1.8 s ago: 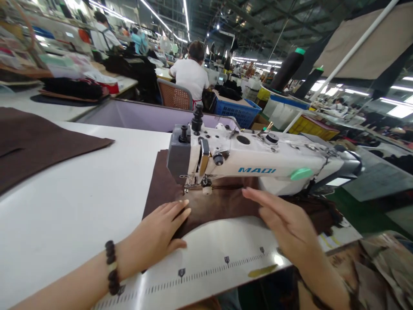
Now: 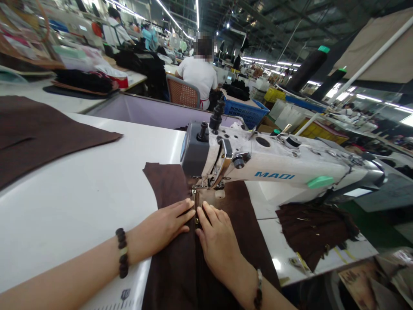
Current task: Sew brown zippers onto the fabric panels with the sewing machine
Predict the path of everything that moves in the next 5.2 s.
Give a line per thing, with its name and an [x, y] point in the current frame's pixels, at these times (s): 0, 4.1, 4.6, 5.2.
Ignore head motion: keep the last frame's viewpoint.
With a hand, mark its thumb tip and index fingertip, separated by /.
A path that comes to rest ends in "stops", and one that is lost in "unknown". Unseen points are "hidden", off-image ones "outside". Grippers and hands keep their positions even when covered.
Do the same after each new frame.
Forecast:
brown fabric panel with zipper: [199, 234] [220, 221] [215, 225] [201, 240]
left hand: [192, 228]/[196, 212] outside unknown

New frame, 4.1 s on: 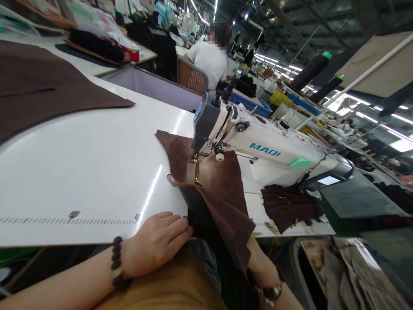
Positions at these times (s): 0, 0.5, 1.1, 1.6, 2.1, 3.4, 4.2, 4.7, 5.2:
brown fabric panel with zipper: [212, 194] [207, 198] [197, 202] [195, 201] [197, 197] [196, 191] [196, 193] [196, 190] [196, 183]

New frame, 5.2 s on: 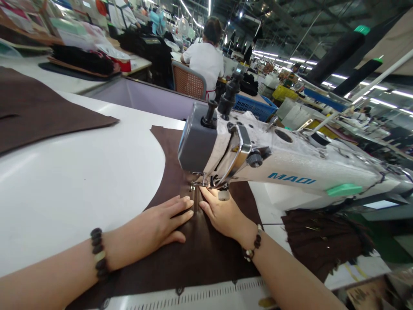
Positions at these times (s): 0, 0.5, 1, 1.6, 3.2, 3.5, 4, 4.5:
brown fabric panel with zipper: [196, 224] [197, 217] [196, 209] [197, 199] [200, 209] [205, 218] [204, 238] [207, 237]
left hand: [188, 236]/[195, 214] [186, 241]/[195, 220] [189, 227]/[196, 212] [192, 210]/[196, 201] unknown
right hand: [201, 201]/[197, 189] [203, 207]/[198, 190] [203, 198]/[198, 195] [208, 192]/[200, 192] [191, 240]/[204, 212] [220, 209]/[221, 192] [209, 229]/[211, 207] [203, 208]/[198, 191]

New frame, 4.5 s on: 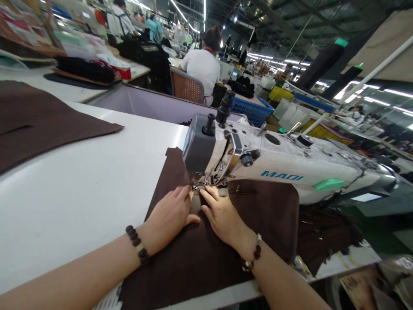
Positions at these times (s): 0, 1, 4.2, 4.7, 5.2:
beige fabric panel: hidden hidden outside outside [246, 253]
right hand: [205, 206]/[199, 191] [201, 203]/[198, 188] outside outside [266, 218]/[258, 214]

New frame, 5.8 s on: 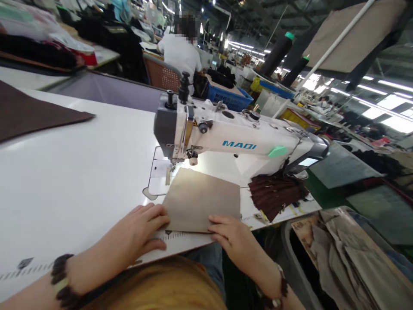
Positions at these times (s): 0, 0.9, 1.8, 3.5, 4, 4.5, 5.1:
beige fabric panel: [203, 201] [207, 217] [194, 209] hidden hidden [191, 208] [192, 209]
brown zipper: hidden hidden hidden hidden hidden [189, 195] [169, 211]
left hand: [165, 241]/[170, 225] [159, 212]/[175, 206] [165, 176]/[169, 169] unknown
right hand: [213, 236]/[205, 232] [199, 239]/[189, 223] [173, 195]/[170, 179] [284, 195]/[276, 189] [276, 175]/[271, 178] [204, 197]/[198, 197] [177, 204]/[160, 211]

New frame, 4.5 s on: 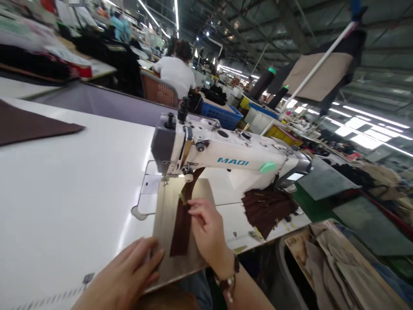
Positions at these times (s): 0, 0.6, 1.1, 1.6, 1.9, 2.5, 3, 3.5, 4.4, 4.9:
beige fabric panel: [184, 228] [185, 229] [187, 229] [186, 227] [186, 227] [187, 227] [188, 227] [191, 238] [191, 234] [190, 229]
brown zipper: [184, 214] [160, 232] [164, 232] [161, 231] [160, 232] [161, 232] [162, 232] [166, 246] [165, 239] [166, 233]
left hand: [141, 265]/[159, 258] [140, 271]/[149, 272] [137, 269]/[152, 269] [130, 280]/[150, 269] [139, 277]/[148, 277] [139, 277]/[150, 274] [144, 275]/[149, 275] unknown
right hand: [199, 215]/[193, 215] [170, 224]/[150, 233] [163, 224]/[160, 226] [161, 233]/[152, 233] [160, 227]/[159, 226] [151, 233]/[156, 220] [162, 216]/[163, 201] [171, 226]/[165, 207] [171, 225]/[164, 204] [171, 216]/[165, 196]

